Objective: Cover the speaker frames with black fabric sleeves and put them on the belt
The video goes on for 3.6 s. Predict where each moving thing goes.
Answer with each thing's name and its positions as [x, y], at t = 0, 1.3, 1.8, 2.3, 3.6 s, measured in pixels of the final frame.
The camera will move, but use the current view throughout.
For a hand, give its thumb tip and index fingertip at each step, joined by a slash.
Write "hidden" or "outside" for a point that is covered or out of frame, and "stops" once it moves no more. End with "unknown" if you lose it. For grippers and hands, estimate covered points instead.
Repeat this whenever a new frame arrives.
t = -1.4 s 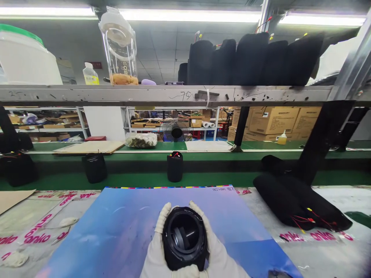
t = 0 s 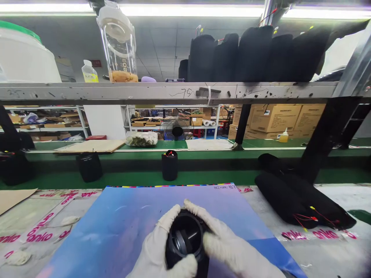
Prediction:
black fabric-covered speaker: [187, 242] [185, 247] [192, 226] [192, 224] [190, 223]
left hand: [185, 247]/[180, 207] [161, 215]/[174, 209] [185, 243]/[172, 203] [177, 261]/[184, 241] [189, 235]/[189, 236]
right hand: [196, 237]/[183, 208] [208, 236]/[206, 205] [189, 262]/[205, 199] [210, 247]/[202, 237] [191, 242]/[202, 250]

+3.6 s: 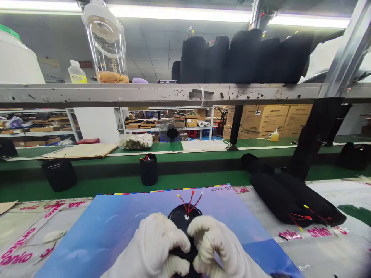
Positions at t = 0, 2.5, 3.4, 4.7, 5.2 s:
black fabric-covered speaker: [185, 233] [179, 258] hidden [164, 197] [169, 171]
left hand: [185, 248]/[184, 248] [187, 262]/[183, 261] outside/[165, 232] [145, 210]/[148, 205] [153, 213]/[156, 212]
right hand: [187, 254]/[199, 262] [182, 225]/[197, 242] [213, 249]/[214, 247] [164, 201]/[179, 168] [194, 166]/[196, 158]

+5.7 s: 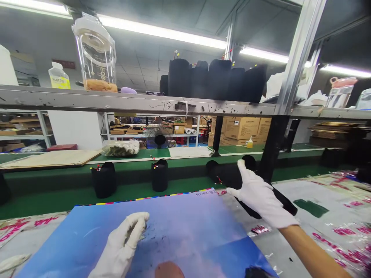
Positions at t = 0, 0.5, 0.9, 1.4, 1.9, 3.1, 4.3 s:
black fabric-covered speaker: [246, 197] [165, 238] [164, 236] [164, 240] [163, 245] [166, 248] [165, 253]
left hand: [145, 219]/[148, 216] [171, 261]/[155, 209] [170, 262]/[153, 210] [166, 251]/[157, 210] [171, 251]/[168, 208] [154, 216]/[159, 199] [143, 233]/[139, 212]
right hand: [228, 186]/[240, 161] outside/[169, 207] outside/[168, 208] outside/[161, 205] [178, 219]/[165, 209] [176, 227]/[165, 207] [181, 246]/[179, 207]

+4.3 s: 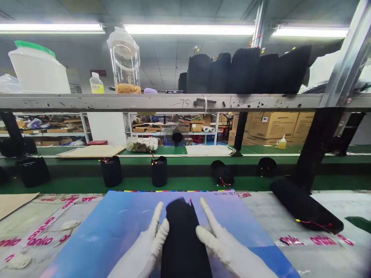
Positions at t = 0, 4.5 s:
black fabric-covered speaker: [184, 241] [187, 232]
left hand: [163, 219]/[160, 201] [179, 226]/[165, 210]
right hand: [200, 238]/[198, 202] [198, 206]/[189, 198]

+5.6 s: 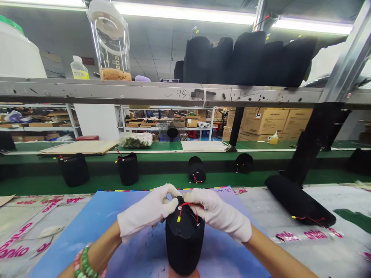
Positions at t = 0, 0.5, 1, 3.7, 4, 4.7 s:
black fabric-covered speaker: [185, 236] [185, 236] [186, 239] [182, 238] [182, 239] [177, 239]
left hand: [178, 199]/[179, 201] [183, 196]/[180, 203] [186, 199]/[177, 204] unknown
right hand: [187, 206]/[186, 210] [191, 205]/[184, 199] [189, 208]/[188, 199] [207, 239]/[194, 232] [216, 238]/[210, 217] [179, 247]/[191, 244]

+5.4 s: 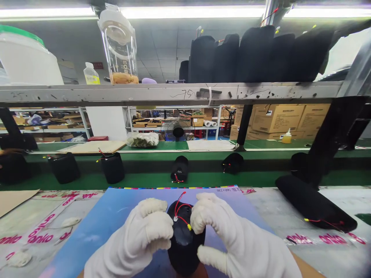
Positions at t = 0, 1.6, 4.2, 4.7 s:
black fabric-covered speaker: [185, 236] [154, 181] [141, 166] [141, 166]
black fabric-covered speaker: [314, 204] [314, 204] [275, 227] [261, 207]
black fabric-covered speaker: [180, 169] [180, 169] [238, 217] [216, 201]
left hand: [162, 229]/[168, 237] [148, 202]/[147, 196] [227, 218]/[209, 197] [199, 207]/[199, 200]
right hand: [204, 249]/[201, 237] [145, 175]/[165, 152] [269, 215]/[273, 193] unknown

